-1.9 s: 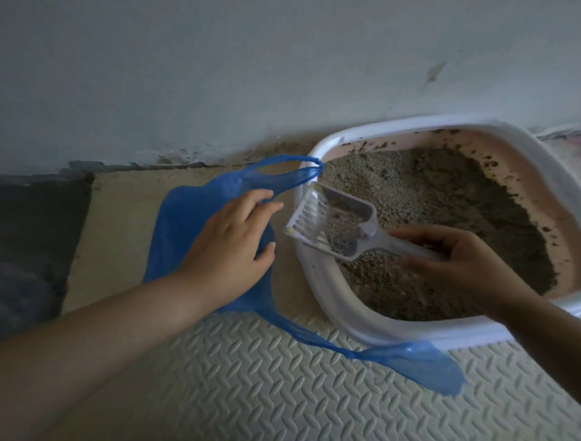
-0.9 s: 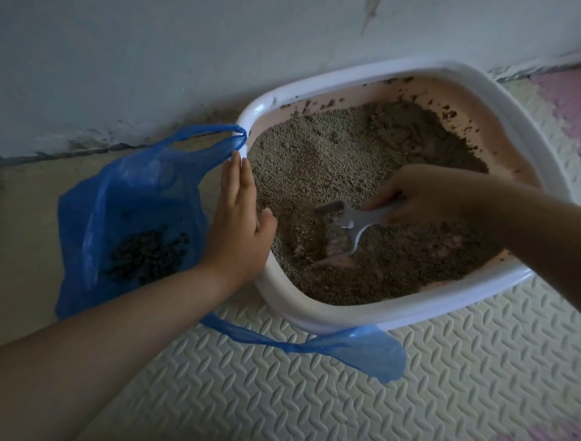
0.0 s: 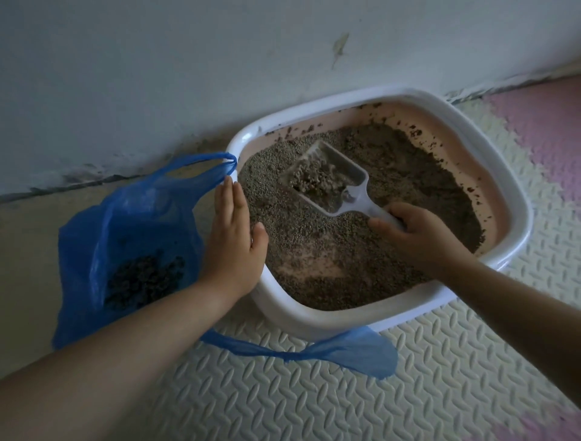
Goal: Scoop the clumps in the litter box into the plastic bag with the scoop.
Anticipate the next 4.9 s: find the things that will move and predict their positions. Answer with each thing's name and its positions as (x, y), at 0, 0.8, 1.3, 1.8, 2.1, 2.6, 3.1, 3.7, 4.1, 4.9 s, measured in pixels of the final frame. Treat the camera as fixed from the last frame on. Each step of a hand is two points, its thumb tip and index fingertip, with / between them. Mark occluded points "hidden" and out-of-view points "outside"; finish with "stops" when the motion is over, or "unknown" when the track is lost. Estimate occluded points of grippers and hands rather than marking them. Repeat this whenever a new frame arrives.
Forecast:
gray slotted litter scoop: (345, 192) (335, 205) (322, 247) (283, 203) (286, 191) (333, 188) (342, 184) (336, 195) (341, 195) (363, 191)
left hand: (260, 218)/(237, 177) (260, 221)/(236, 178) (257, 222)/(235, 178) (258, 222)/(236, 177) (259, 222)/(236, 177) (260, 223)/(236, 177) (259, 223)/(236, 178) (260, 223)/(237, 178) (269, 212)/(233, 175) (266, 183)/(261, 166)
right hand: (369, 221)/(378, 231) (354, 234)/(366, 255) (348, 262)/(336, 239) (300, 212)/(297, 199) (300, 210)/(307, 223) (348, 214)/(356, 236) (357, 218)/(359, 233) (357, 224)/(358, 240) (361, 226)/(361, 237) (376, 222)/(374, 236)

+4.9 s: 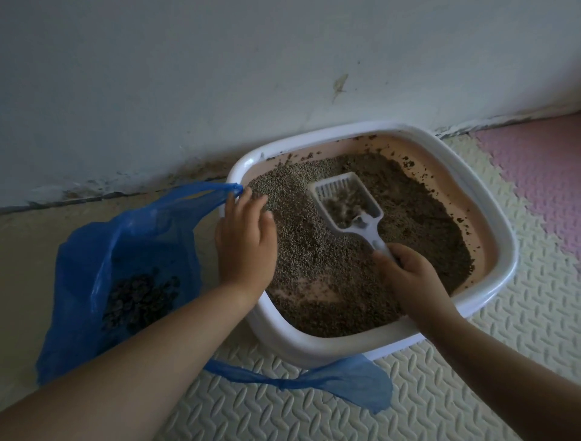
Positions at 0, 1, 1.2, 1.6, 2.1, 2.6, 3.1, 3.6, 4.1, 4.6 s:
gray slotted litter scoop: (360, 219) (344, 229) (345, 231) (344, 235) (335, 237) (212, 276) (138, 275) (142, 289) (302, 249) (388, 269)
blue plastic bag: (129, 277) (129, 277) (129, 277) (129, 277) (129, 277) (129, 277) (107, 310) (106, 317) (140, 252) (140, 252)
left hand: (267, 209)/(262, 192) (271, 223)/(242, 200) (281, 232)/(250, 198) (280, 245)/(254, 203) (262, 270)/(240, 215) (104, 306)/(105, 264) (60, 298)/(69, 242) (64, 296)/(69, 237) (213, 265)/(210, 216) (269, 219)/(248, 182)
right hand: (372, 250)/(369, 264) (362, 258)/(364, 272) (366, 258)/(365, 271) (364, 266)/(366, 281) (354, 271)/(353, 281) (250, 289)/(254, 301) (208, 291)/(166, 256) (185, 288)/(164, 273) (339, 278)/(328, 254) (413, 278)/(415, 283)

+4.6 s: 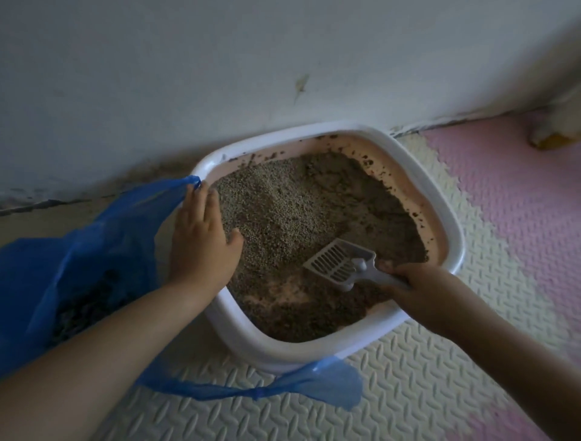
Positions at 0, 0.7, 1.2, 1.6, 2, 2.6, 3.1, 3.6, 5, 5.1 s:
gray slotted litter scoop: (356, 267) (347, 265) (345, 224) (349, 193) (346, 180) (349, 198) (359, 245) (333, 184) (344, 193) (350, 190)
left hand: (236, 224)/(210, 186) (243, 222)/(225, 180) (243, 222)/(224, 180) (244, 217)/(225, 175) (243, 219)/(225, 178) (243, 220)/(222, 176) stops
right hand: (379, 274)/(380, 279) (354, 285)/(355, 286) (351, 240)/(360, 232) (355, 213)/(366, 207) (363, 235)/(347, 240) (361, 238)/(362, 230) (372, 256)/(376, 254) (346, 201)/(348, 192) (357, 230)/(356, 221) (358, 229)/(357, 221)

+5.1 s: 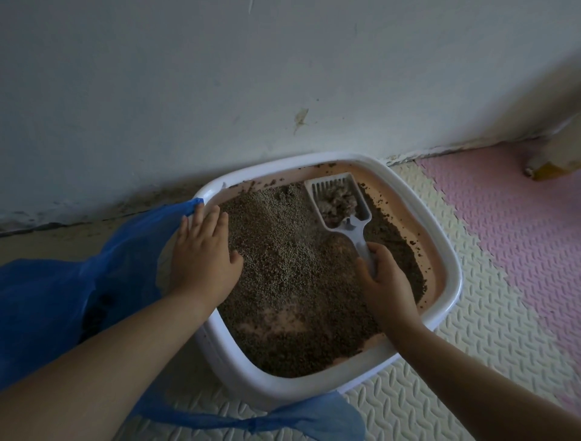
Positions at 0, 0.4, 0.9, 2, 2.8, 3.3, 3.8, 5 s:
gray slotted litter scoop: (348, 220) (341, 225) (339, 231) (315, 212) (333, 235) (338, 236) (338, 245) (67, 330)
blue plastic bag: (82, 296) (82, 296) (82, 296) (82, 296) (82, 296) (82, 296) (82, 296) (26, 374)
left hand: (237, 242)/(223, 202) (239, 242)/(223, 202) (238, 241)/(222, 201) (239, 241)/(223, 202) (239, 241)/(223, 202) (237, 241)/(222, 202) (236, 240)/(222, 203) outside
right hand: (355, 259)/(354, 251) (353, 265)/(353, 252) (354, 264)/(352, 256) (328, 239)/(329, 228) (345, 272)/(344, 258) (350, 277)/(349, 261) (354, 285)/(350, 269) (155, 339)/(86, 308)

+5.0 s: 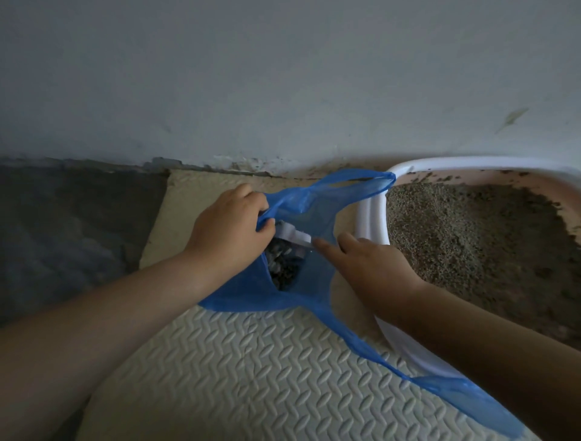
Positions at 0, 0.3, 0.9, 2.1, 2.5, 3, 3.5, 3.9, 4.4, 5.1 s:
gray slotted litter scoop: (299, 241) (301, 238) (374, 246) (447, 222) (490, 225) (517, 248) (523, 241) (542, 238) (503, 246) (485, 216)
blue plastic bag: (275, 258) (276, 260) (292, 263) (295, 233) stops
left hand: (269, 215)/(261, 218) (268, 214)/(259, 218) (303, 217)/(300, 216) (408, 218)/(393, 179) stops
right hand: (349, 271)/(314, 230) (365, 281)/(329, 238) (411, 278)/(406, 254) (454, 239)/(454, 247) (495, 255)/(492, 260) (527, 288)/(521, 283) (535, 284)/(533, 279) (541, 281)/(537, 275) (525, 266)/(513, 254) (493, 239)/(491, 232)

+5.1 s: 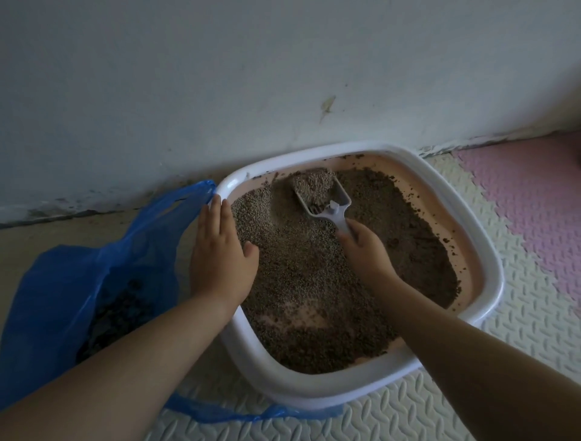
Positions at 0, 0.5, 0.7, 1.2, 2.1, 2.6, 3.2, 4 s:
gray slotted litter scoop: (330, 207) (349, 226) (350, 233) (352, 242) (197, 322) (72, 329) (121, 323) (333, 287)
blue plastic bag: (100, 295) (100, 295) (100, 295) (100, 295) (100, 295) (62, 352) (78, 354) (99, 300)
left hand: (248, 236)/(221, 194) (248, 237)/(219, 195) (246, 235)/(220, 195) (245, 236)/(219, 195) (71, 327)/(69, 292) (4, 310)/outside (33, 298)/(25, 293) (235, 236)/(211, 197)
right hand: (339, 230)/(341, 220) (363, 266)/(365, 241) (372, 270)/(372, 243) (374, 277)/(372, 253) (250, 338)/(218, 337) (143, 325)/(74, 300) (174, 319)/(151, 322) (357, 302)/(353, 313)

